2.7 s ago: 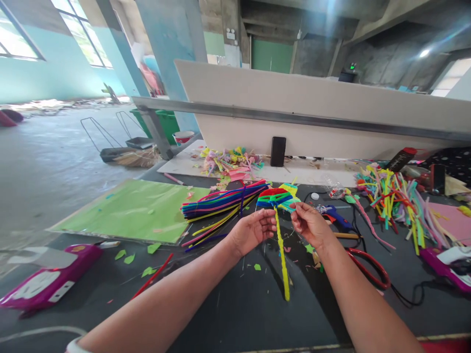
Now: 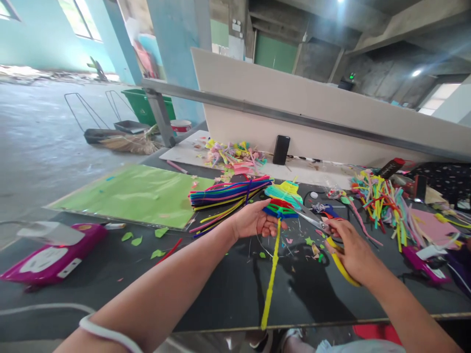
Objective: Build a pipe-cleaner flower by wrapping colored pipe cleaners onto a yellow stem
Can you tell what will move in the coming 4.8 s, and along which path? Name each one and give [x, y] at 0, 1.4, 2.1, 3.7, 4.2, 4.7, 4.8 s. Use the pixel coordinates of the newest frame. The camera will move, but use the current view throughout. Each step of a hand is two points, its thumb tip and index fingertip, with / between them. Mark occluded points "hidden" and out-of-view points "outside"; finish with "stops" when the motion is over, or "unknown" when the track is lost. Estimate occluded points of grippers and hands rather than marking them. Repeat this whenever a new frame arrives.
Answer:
pipe-cleaner flower with yellow stem: [280, 221] [283, 229] [283, 229] [285, 235] [283, 227] stops
scissors with red and yellow handles: [328, 235] [314, 239] [317, 244] [317, 242] [331, 243] [339, 241] [339, 241]
left hand: [271, 201]/[285, 219] [276, 207]/[289, 229] [275, 205]/[288, 228] [279, 209]/[291, 234] [281, 219]/[286, 223] [286, 223]/[288, 220] [286, 221]/[286, 218]
right hand: [329, 242]/[325, 223] [315, 248]/[316, 239] [319, 249]/[315, 240] [322, 245]/[317, 236] [338, 250]/[331, 230] [290, 225]/[287, 222] [289, 226]/[287, 224]

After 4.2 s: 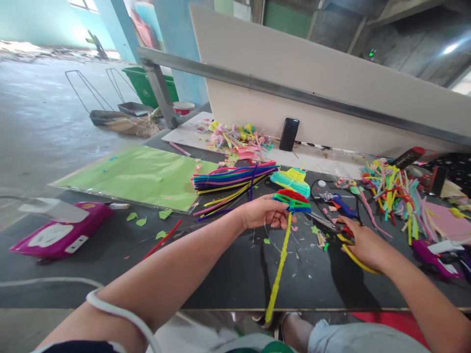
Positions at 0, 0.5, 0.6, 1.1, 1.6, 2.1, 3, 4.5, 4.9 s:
pipe-cleaner flower with yellow stem: [290, 215] [293, 218] [291, 217] [288, 223] [291, 223] [290, 223] [291, 222] [289, 228] [290, 226]
scissors with red and yellow handles: [339, 233] [351, 235] stops
left hand: [289, 207]/[293, 211] [294, 211]/[295, 208] [293, 209]/[293, 205] [293, 211]/[291, 206] [295, 218]/[295, 212] [295, 219]/[294, 214] [290, 198]/[288, 199] [295, 224]/[293, 205] [294, 221]/[295, 205]
right hand: [345, 240]/[339, 220] [297, 213]/[294, 210] [296, 213]/[294, 212] [292, 218]/[288, 212] [295, 218]/[290, 211] [294, 221]/[289, 212] [295, 219]/[291, 211] [293, 227]/[286, 216] [294, 224]/[288, 215]

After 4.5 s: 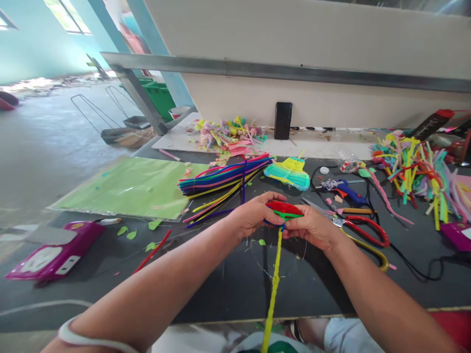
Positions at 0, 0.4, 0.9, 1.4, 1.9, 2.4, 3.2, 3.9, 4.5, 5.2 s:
pipe-cleaner flower with yellow stem: [281, 228] [283, 226] [284, 225] [291, 220] [292, 214] [284, 208] [277, 207] [279, 209] [284, 209] [283, 212]
blue hot glue gun: [345, 190] [345, 190] [345, 190] [345, 190] [345, 190] [345, 190] [375, 174] [350, 166] [340, 177] [339, 179]
left hand: [287, 224]/[286, 201] [285, 220]/[288, 200] [291, 217]/[291, 201] [278, 204]/[287, 200] [292, 211]/[292, 204] [285, 202]/[286, 198] [278, 199]/[279, 197] [279, 202]/[283, 197] [282, 209]/[287, 201] [277, 197]/[282, 199]
right hand: [285, 227]/[278, 214] [287, 223]/[281, 213] [288, 223]/[282, 212] [295, 216]/[288, 201] [297, 211]/[291, 197] [295, 203]/[292, 197] [373, 185]/[377, 187] [355, 179]/[345, 180] [345, 185]/[340, 193] [339, 190]/[334, 191]

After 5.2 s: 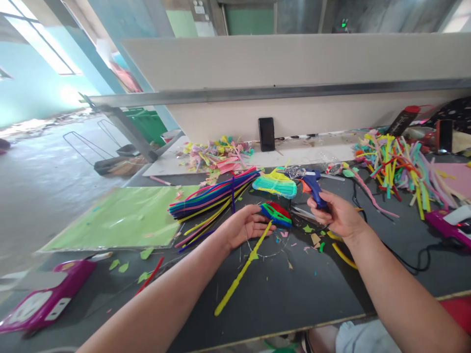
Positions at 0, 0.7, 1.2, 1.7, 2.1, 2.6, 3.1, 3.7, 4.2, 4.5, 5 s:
pipe-cleaner flower with yellow stem: [271, 224] [271, 224] [269, 226] [269, 227] [276, 226] [281, 227] [283, 227] [285, 230] [289, 225] [291, 232] [284, 214]
blue hot glue gun: [313, 186] [319, 187] [325, 190] stops
left hand: [262, 210]/[269, 210] [271, 223]/[271, 215] [260, 214]/[260, 211] [256, 218]/[255, 215] [268, 211]/[264, 213] [276, 221]/[279, 222] [283, 232]/[281, 229] [285, 233]/[282, 231] [271, 211]/[286, 225] [285, 234]/[299, 244] [280, 226]/[277, 238]
right hand: [318, 195]/[314, 196] [320, 191]/[317, 193] [324, 194]/[325, 200] [313, 200]/[307, 195] [285, 229]/[282, 198] [286, 228]/[286, 197] [292, 223]/[290, 195] [290, 226]/[288, 198] [295, 221]/[293, 194] [299, 225]/[296, 205] [320, 210]/[303, 200]

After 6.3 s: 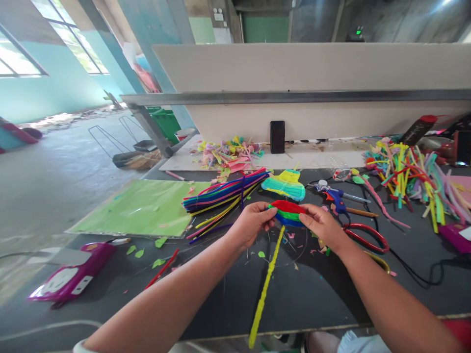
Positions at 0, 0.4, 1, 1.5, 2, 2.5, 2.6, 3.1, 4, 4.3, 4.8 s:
pipe-cleaner flower with yellow stem: [284, 226] [287, 229] [266, 180] [268, 183] [279, 180] [275, 181] [275, 182] [275, 182] [278, 189] [285, 189] [294, 189]
blue pipe cleaner: hidden hidden hidden hidden hidden hidden hidden [233, 131] [291, 193] [286, 198] [287, 186]
left hand: [280, 209]/[275, 216] [282, 211]/[278, 214] [251, 168]/[250, 171] [250, 177]/[254, 184] [219, 173]/[220, 171] [224, 186]/[228, 186] [218, 181]/[222, 181] [198, 159]/[197, 156] [258, 195]/[258, 202] [259, 199]/[260, 198] [250, 192]/[250, 192]
right hand: [300, 216]/[295, 211] [296, 217]/[291, 213] [274, 209]/[272, 207] [275, 213]/[272, 216] [284, 207]/[280, 209] [282, 210]/[277, 212] [281, 210]/[277, 212] [281, 210]/[277, 212] [286, 208]/[283, 203] [288, 206]/[287, 203] [295, 202]/[293, 202]

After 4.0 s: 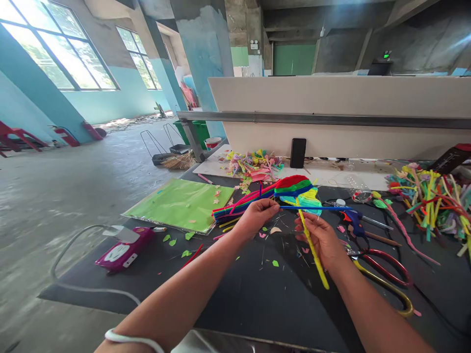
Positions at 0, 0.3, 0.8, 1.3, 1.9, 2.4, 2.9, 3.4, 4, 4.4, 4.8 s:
pipe-cleaner flower with yellow stem: [298, 203] [304, 204] [314, 205] [299, 210] [308, 206] [307, 210] [315, 205] [309, 208] [310, 209] [308, 209] [297, 212]
blue pipe cleaner: [311, 208] [305, 212] [307, 201] [312, 214] [324, 216] [308, 202] [317, 211] [309, 214] [313, 213] [306, 217] [299, 218]
left hand: [281, 206]/[279, 212] [280, 210]/[281, 209] [273, 202]/[272, 202] [283, 210]/[285, 207] [318, 219]/[314, 221] [308, 199]/[306, 203] [302, 221]/[305, 220] [310, 217]/[303, 215] [308, 224]/[314, 213] [298, 226]/[290, 195] [294, 219]/[293, 219]
right hand: [304, 221]/[301, 216] [307, 220]/[306, 217] [314, 217]/[312, 217] [304, 221]/[301, 219] [306, 224]/[310, 228] [307, 220]/[304, 215] [316, 217]/[317, 219] [309, 219]/[309, 222] [307, 221]/[308, 224] [309, 219]/[308, 221] [299, 223]/[296, 219]

